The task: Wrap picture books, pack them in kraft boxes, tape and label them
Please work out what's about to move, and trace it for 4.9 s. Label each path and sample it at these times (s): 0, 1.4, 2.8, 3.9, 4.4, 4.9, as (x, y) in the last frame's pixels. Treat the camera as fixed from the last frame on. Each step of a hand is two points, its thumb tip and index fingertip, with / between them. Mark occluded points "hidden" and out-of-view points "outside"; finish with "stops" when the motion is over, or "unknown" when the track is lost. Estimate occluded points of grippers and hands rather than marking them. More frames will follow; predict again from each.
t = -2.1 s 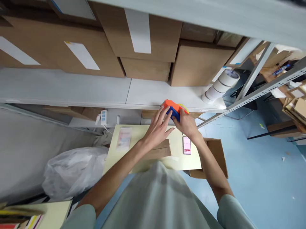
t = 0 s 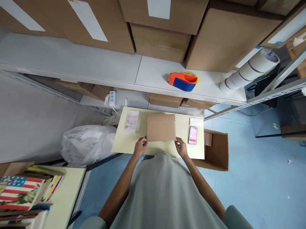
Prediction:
plastic-wrapped picture book: (131, 121) (131, 121) (130, 118) (168, 126) (166, 130) (162, 129)
left hand: (147, 143)/(149, 136) (148, 129)/(146, 130) (133, 122)/(129, 121) (157, 126)/(160, 125) (156, 128)/(159, 125) (153, 134)/(146, 123)
right hand: (175, 140)/(172, 138) (176, 133)/(176, 134) (185, 141)/(184, 142) (178, 134)/(177, 133) stops

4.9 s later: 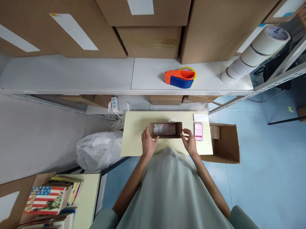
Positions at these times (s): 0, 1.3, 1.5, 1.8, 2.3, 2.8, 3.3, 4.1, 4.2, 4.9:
left hand: (157, 136)/(149, 125) (157, 135)/(157, 128) (158, 136)/(162, 127) (158, 133)/(157, 126) (160, 135)/(153, 123) (156, 130)/(154, 125) (156, 135)/(153, 131) (155, 132)/(153, 129) (156, 132)/(153, 130) (156, 134)/(155, 134)
right hand: (181, 133)/(182, 130) (174, 118)/(177, 121) (173, 119)/(176, 120) (174, 121)/(177, 122) (175, 121)/(178, 124) (177, 129)/(179, 129) (177, 133)/(179, 135) (171, 143)/(174, 135) stops

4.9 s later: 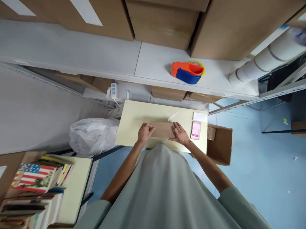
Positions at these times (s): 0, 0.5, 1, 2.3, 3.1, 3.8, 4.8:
orange and blue tape dispenser: (188, 72) (188, 72) (185, 72) (154, 132) (155, 135) (151, 130) (151, 131)
left hand: (153, 128)/(152, 127) (154, 111)/(156, 108) (141, 106)/(146, 102) (120, 128)/(128, 119) (140, 127)/(141, 125) (151, 125)/(150, 124) unknown
right hand: (168, 139)/(172, 131) (177, 97)/(185, 85) (179, 79)/(189, 71) (150, 142)/(155, 129) (148, 140)/(161, 141) (148, 132)/(159, 134) (147, 134)/(158, 134)

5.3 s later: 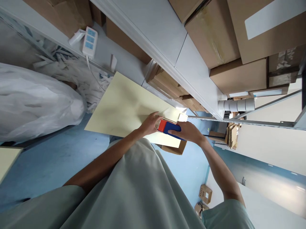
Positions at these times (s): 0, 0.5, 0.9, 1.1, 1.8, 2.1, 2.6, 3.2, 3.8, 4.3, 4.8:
orange and blue tape dispenser: (170, 128) (171, 127) (179, 130) (178, 130) (174, 130) (188, 133) (182, 132) (177, 130) (179, 127) (174, 128) (163, 134)
small kraft box: (157, 123) (156, 124) (160, 126) (160, 125) (159, 125) (161, 126) (159, 126) (156, 124) (162, 126) (155, 119) (146, 119)
left hand: (160, 129)/(164, 119) (156, 125)/(158, 122) (155, 127)/(157, 121) (154, 128)/(157, 121) (165, 134)/(162, 119) (165, 133)/(162, 118) (163, 133)/(161, 118) (157, 133)/(162, 123) (163, 130)/(164, 122) (145, 122)/(142, 109) (139, 128)/(135, 116)
right hand: (168, 131)/(177, 132) (170, 129)/(179, 131) (176, 131)/(184, 134) (175, 131)/(181, 134) (172, 130)/(172, 130) (185, 134)/(188, 135) (181, 132)/(182, 131) (177, 132)/(177, 134) (178, 127)/(177, 130) (173, 128)/(171, 131) (163, 135)/(160, 136)

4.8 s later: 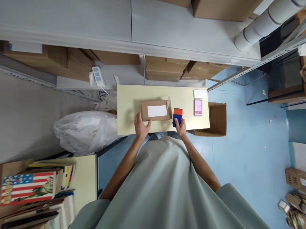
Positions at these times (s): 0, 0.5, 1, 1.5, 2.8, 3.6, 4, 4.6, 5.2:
orange and blue tape dispenser: (177, 117) (187, 117) (186, 122) (181, 119) (178, 119) (179, 118) (177, 123) (183, 118) (183, 113)
white label backing strip: (168, 102) (165, 102) (169, 101) (177, 107) (177, 107) (177, 107) (177, 107) (177, 107) (173, 102)
left hand: (149, 120)/(140, 111) (166, 106)/(166, 106) (165, 102)/(155, 96) (164, 109)/(154, 102) (166, 104)/(160, 96) (167, 105)/(162, 97) (170, 110)/(168, 102) (171, 112)/(168, 104) (151, 101)/(142, 99)
right hand: (175, 118)/(176, 120) (186, 120)/(190, 115) (186, 126)/(188, 119) (181, 125)/(182, 119) (176, 124)/(178, 121) (177, 123)/(179, 119) (177, 128)/(177, 124) (185, 122)/(182, 119) (184, 117)/(183, 113)

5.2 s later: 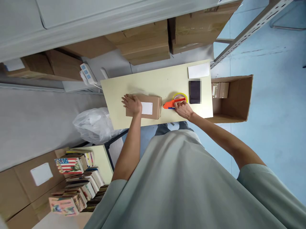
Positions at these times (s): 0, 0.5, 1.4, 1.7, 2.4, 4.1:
orange and blue tape dispenser: (175, 102) (168, 112) (167, 112) (166, 113) (177, 104) (169, 92)
white label backing strip: (146, 96) (144, 90) (146, 95) (129, 100) (140, 85) (158, 94)
left hand: (132, 95)/(124, 93) (147, 97)/(137, 86) (135, 95)/(139, 92) (129, 105)/(132, 104) (141, 101)/(144, 99) (151, 107)/(154, 108)
right hand: (176, 108)/(175, 102) (172, 115)/(167, 112) (171, 114)/(167, 112) (170, 116)/(166, 114) (178, 108)/(176, 105) (171, 96)/(169, 94)

